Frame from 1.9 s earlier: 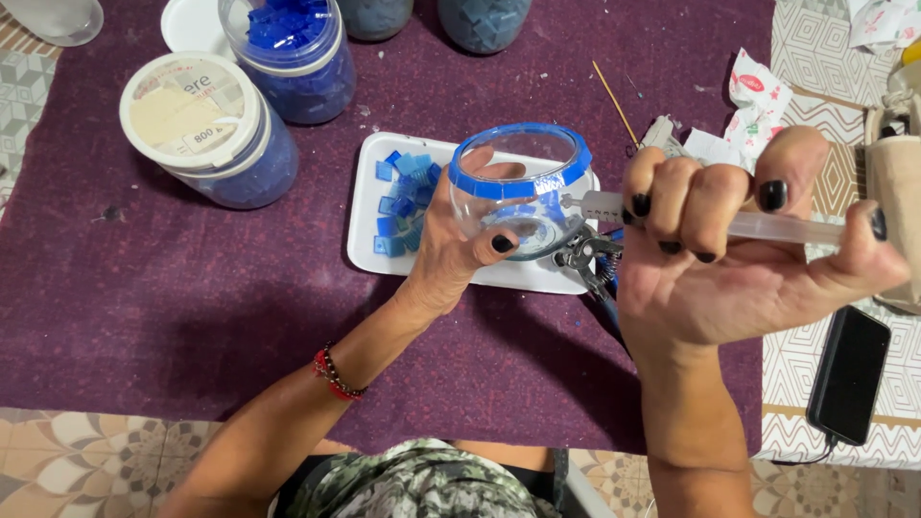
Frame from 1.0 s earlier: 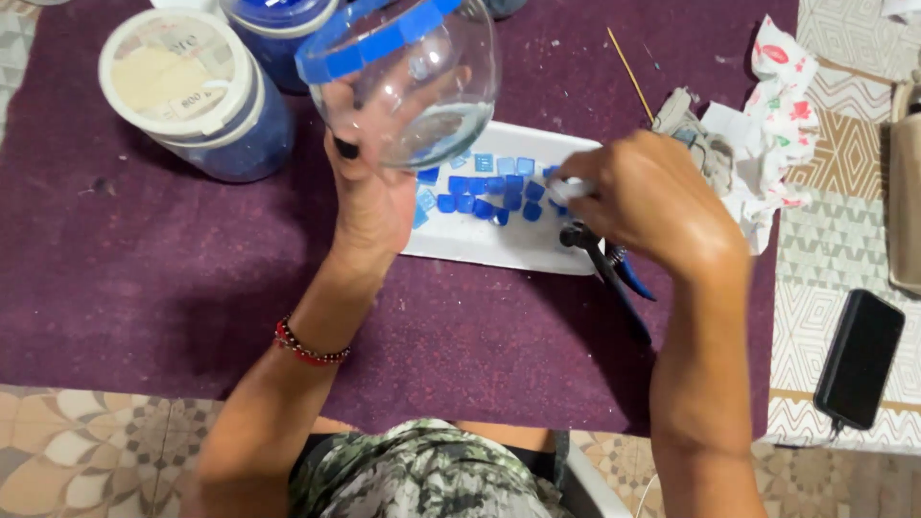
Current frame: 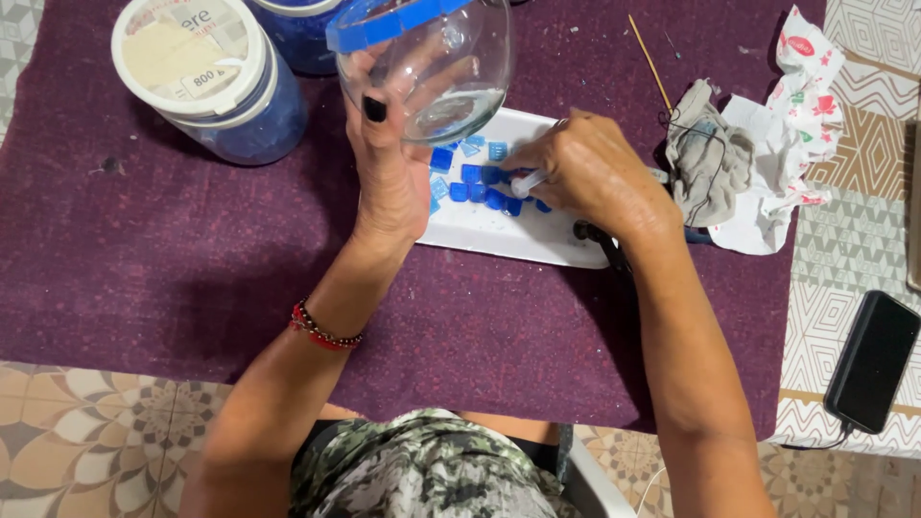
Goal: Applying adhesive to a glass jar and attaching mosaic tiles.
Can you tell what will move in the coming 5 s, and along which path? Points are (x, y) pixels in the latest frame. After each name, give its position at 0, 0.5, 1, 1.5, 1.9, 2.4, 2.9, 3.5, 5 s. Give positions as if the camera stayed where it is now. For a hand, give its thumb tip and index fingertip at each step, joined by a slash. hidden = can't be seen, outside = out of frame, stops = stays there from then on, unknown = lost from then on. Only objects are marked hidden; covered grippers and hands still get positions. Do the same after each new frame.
round glass jar with blue tiled rim: (424, 60) (430, 62) (435, 61) (454, 78) (443, 75) (444, 71) (490, 96) (505, 101) (501, 104)
clear plastic adhesive syringe: (568, 165) (547, 173) (587, 150) (648, 116) (585, 146) (580, 137) (674, 188) (645, 201) (639, 186)
square blue mosaic tile: hidden hidden hidden (573, 106) (583, 108) (597, 111) (617, 115) (561, 138) (549, 135)
left hand: (393, 102)/(395, 39) (386, 99)/(395, 33) (392, 106)/(398, 30) (366, 115)/(449, 50) (335, 94)/(447, 37) (341, 89)/(445, 38) (453, 151)/(447, 45) (479, 153)/(453, 41) (476, 153)/(459, 37)
right hand: (545, 182)/(499, 158) (531, 184)/(492, 172) (538, 149)/(534, 151) (583, 112)/(589, 113) (530, 116)/(540, 145) (517, 128)/(523, 121) (621, 139)/(610, 137) (587, 149)/(567, 172) (585, 148)/(555, 152)

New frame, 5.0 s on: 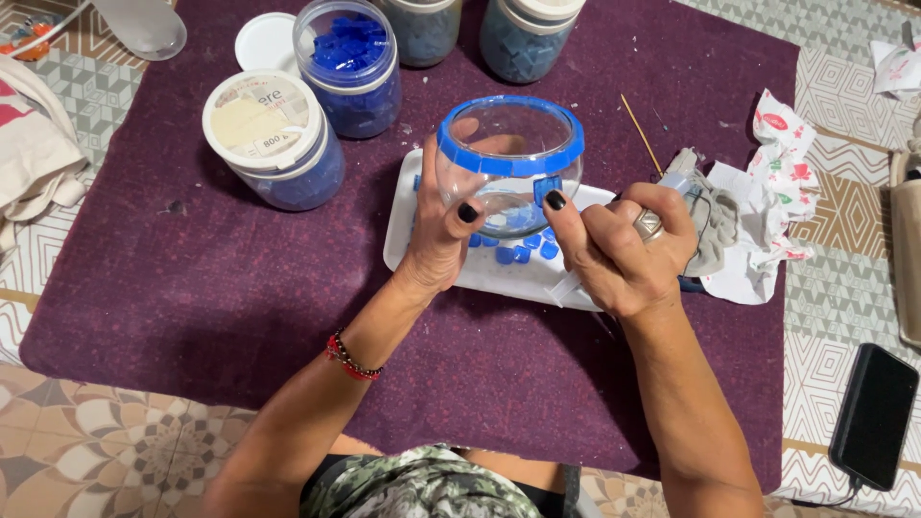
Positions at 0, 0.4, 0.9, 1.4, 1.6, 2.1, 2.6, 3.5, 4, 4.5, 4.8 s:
clear plastic adhesive syringe: (622, 233) (624, 235) (625, 235) (624, 234) (625, 235) (625, 235) (625, 236) (639, 242) (636, 241) (645, 239) (580, 346)
square blue mosaic tile: (548, 191) (545, 192) (546, 192) (547, 193) (548, 193) (547, 194) (549, 194) (548, 196) (553, 204) (559, 203) (574, 185)
left hand: (489, 204)/(477, 115) (485, 208)/(468, 111) (492, 211)/(467, 110) (487, 212)/(469, 112) (484, 216)/(467, 117) (497, 207)/(466, 109) (492, 211)/(462, 104) (476, 212)/(462, 103) (479, 224)/(465, 107) (487, 233)/(460, 119) (489, 231)/(487, 120)
right hand: (577, 203)/(553, 205) (573, 199)/(553, 206) (567, 196)/(556, 210) (567, 197)/(557, 208) (567, 197)/(557, 208) (568, 199)/(556, 208) (565, 198)/(559, 213) (564, 263)/(581, 212) (566, 233)/(565, 220) (583, 222)/(577, 225) (533, 462)/(511, 389)

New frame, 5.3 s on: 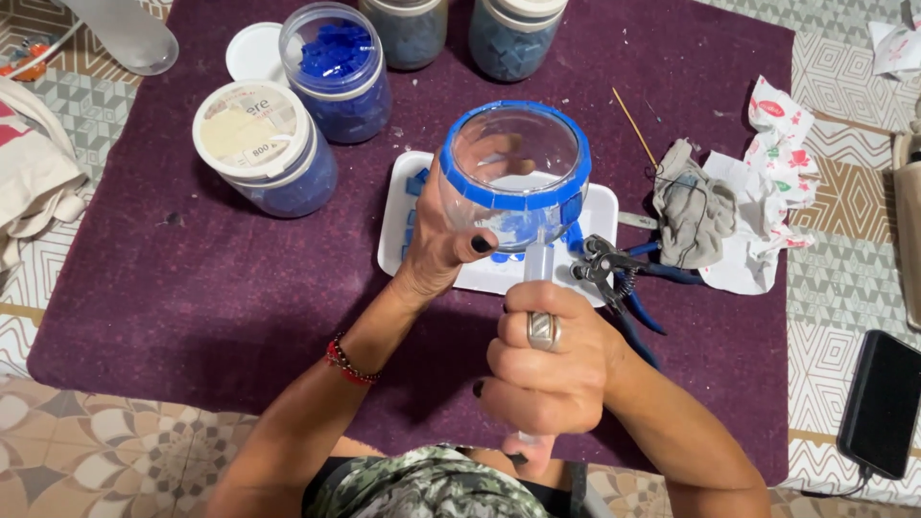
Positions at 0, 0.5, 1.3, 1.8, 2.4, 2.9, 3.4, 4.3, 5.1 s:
round glass jar with blue tiled rim: (515, 176) (521, 181) (523, 183) (524, 183) (453, 134) (450, 133) (456, 139) (486, 155) (486, 156)
clear plastic adhesive syringe: (534, 324) (541, 327) (544, 332) (536, 340) (687, 250) (553, 223) (570, 209) (614, 247) (610, 239)
square blue mosaic tile: (571, 210) (575, 220) (577, 224) (576, 225) (510, 146) (506, 139) (516, 141) (549, 175) (548, 177)
left hand: (488, 243)/(493, 127) (492, 250)/(497, 133) (496, 251)/(500, 135) (493, 254)/(498, 134) (441, 195)/(420, 99) (467, 167)/(413, 100) (455, 185)/(413, 97) (476, 221)/(450, 111) (476, 222)/(452, 113)
right hand: (505, 439)/(485, 393) (521, 441)/(495, 394) (534, 453)/(501, 406) (523, 467)/(489, 413) (614, 219)/(609, 226) (530, 236)/(528, 224) (553, 232)/(543, 213) (556, 230)/(532, 219) (534, 222)/(526, 206)

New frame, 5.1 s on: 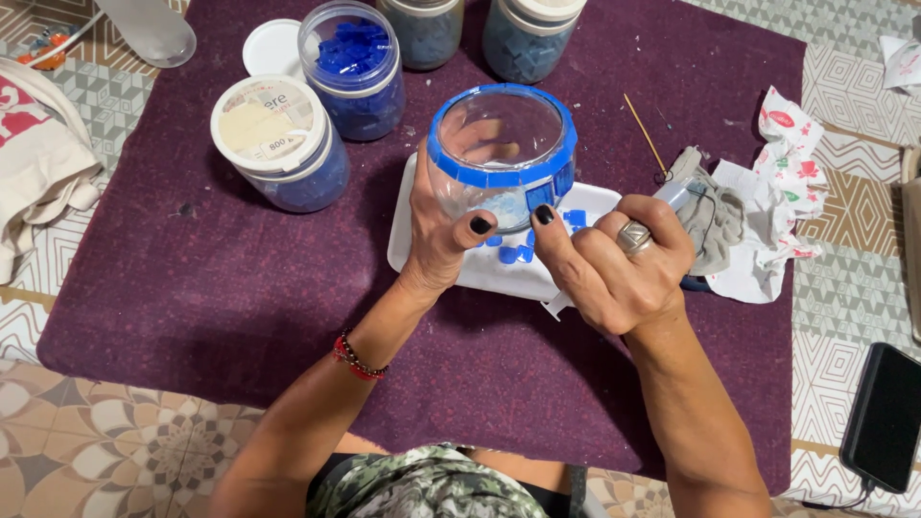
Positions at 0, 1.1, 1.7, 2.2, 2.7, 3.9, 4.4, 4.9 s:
round glass jar with blue tiled rim: (501, 157) (503, 160) (505, 170) stops
clear plastic adhesive syringe: (623, 242) (627, 236) (648, 232) (643, 231) (643, 242) (648, 243) (654, 236) (649, 232)
square blue mosaic tile: (563, 180) (563, 185) (554, 196) (561, 198) stops
square blue mosaic tile: (540, 197) (539, 196) (523, 205) (531, 208) (538, 209) (529, 209) stops
left hand: (490, 222)/(468, 114) (487, 227)/(471, 114) (494, 221)/(469, 125) (502, 231)/(485, 129) (488, 237)/(485, 116) (499, 229)/(476, 123) (502, 233)/(486, 130) (505, 231)/(484, 128)
right hand: (548, 224)/(541, 208) (550, 226)/(542, 207) (573, 215)/(571, 206) (570, 207)/(567, 214) (565, 231)/(553, 228) (559, 242)/(557, 248) (566, 232)/(576, 199) (564, 221)/(572, 192)

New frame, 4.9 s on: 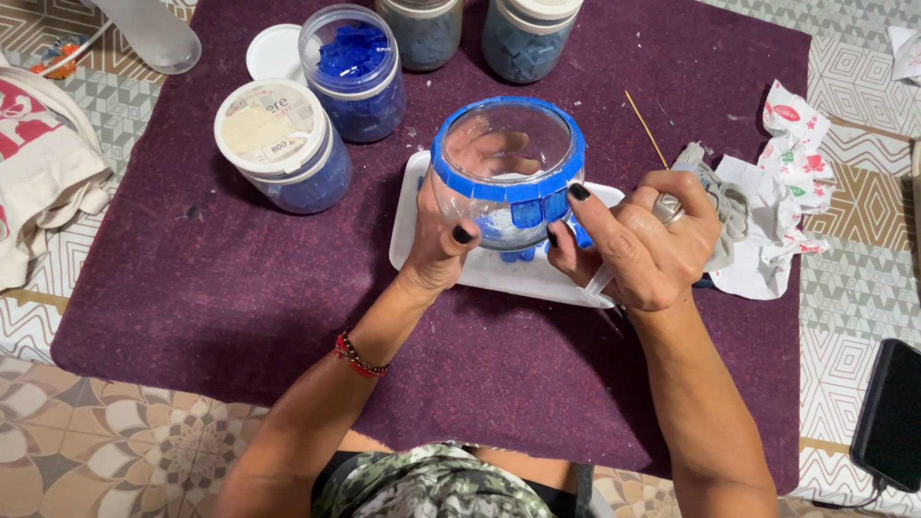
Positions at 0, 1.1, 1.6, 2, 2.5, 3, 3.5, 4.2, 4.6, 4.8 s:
round glass jar with blue tiled rim: (508, 174) (509, 168) (523, 174) (531, 180) (537, 186) (541, 188) (541, 189) (542, 191) (548, 197) (549, 198)
clear plastic adhesive syringe: (643, 230) (632, 235) (543, 329) (544, 326) (551, 331) (554, 334) (552, 347) (562, 351) stops
square blue mosaic tile: (555, 204) (566, 197) (587, 195) (594, 211) (600, 218) (602, 223) (603, 223) (605, 228) (609, 237) (610, 239)
square blue mosaic tile: (527, 213) (540, 209) (567, 208) (575, 225) (580, 233) (582, 238) (581, 238) (582, 243) (588, 252) (589, 254)
left hand: (502, 231)/(482, 129) (498, 251)/(471, 118) (517, 254)/(480, 135) (524, 269)/(486, 137) (521, 271)/(457, 115) (522, 276)/(467, 118) (523, 278)/(468, 120) (523, 282)/(473, 120) (525, 287)/(477, 123) (523, 290)/(479, 121)
right hand: (559, 220)/(566, 191) (546, 230)/(542, 221) (479, 374)/(469, 377) (529, 432)/(501, 390) (539, 440)/(516, 404) (544, 445)/(521, 412) (556, 486)/(525, 425) (565, 487)/(527, 429) (573, 491)/(540, 430) (569, 488)/(542, 430)

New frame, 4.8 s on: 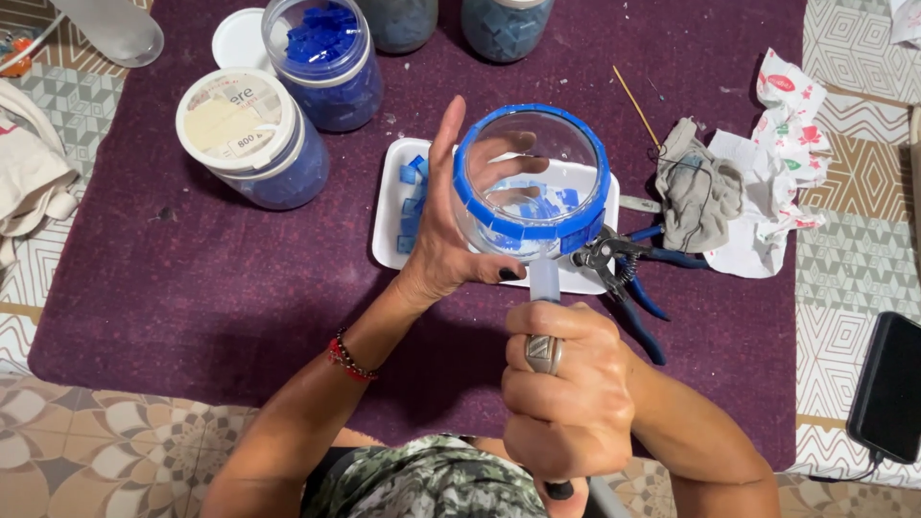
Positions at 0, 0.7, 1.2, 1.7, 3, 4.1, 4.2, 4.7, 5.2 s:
round glass jar with blue tiled rim: (531, 183) (529, 183) (528, 182) (526, 181) (504, 111) (514, 99) (523, 99) stops
clear plastic adhesive syringe: (547, 353) (545, 353) (547, 353) (550, 353) (689, 170) (655, 207) (587, 243) (511, 157) (509, 165)
left hand: (505, 282)/(455, 104) (503, 281)/(455, 105) (503, 282)/(454, 104) (504, 281)/(452, 105) (525, 171)/(425, 35) (506, 162)/(426, 27) (504, 180)/(442, 67) (534, 179)/(546, 137) (518, 179)/(530, 152)
right hand: (551, 496)/(526, 430) (544, 495)/(516, 432) (492, 447)/(516, 426) (493, 430)/(535, 424) (649, 156)/(629, 112) (619, 212)/(573, 156) (556, 206)/(596, 179) (544, 210)/(561, 195) (519, 214)/(499, 226)

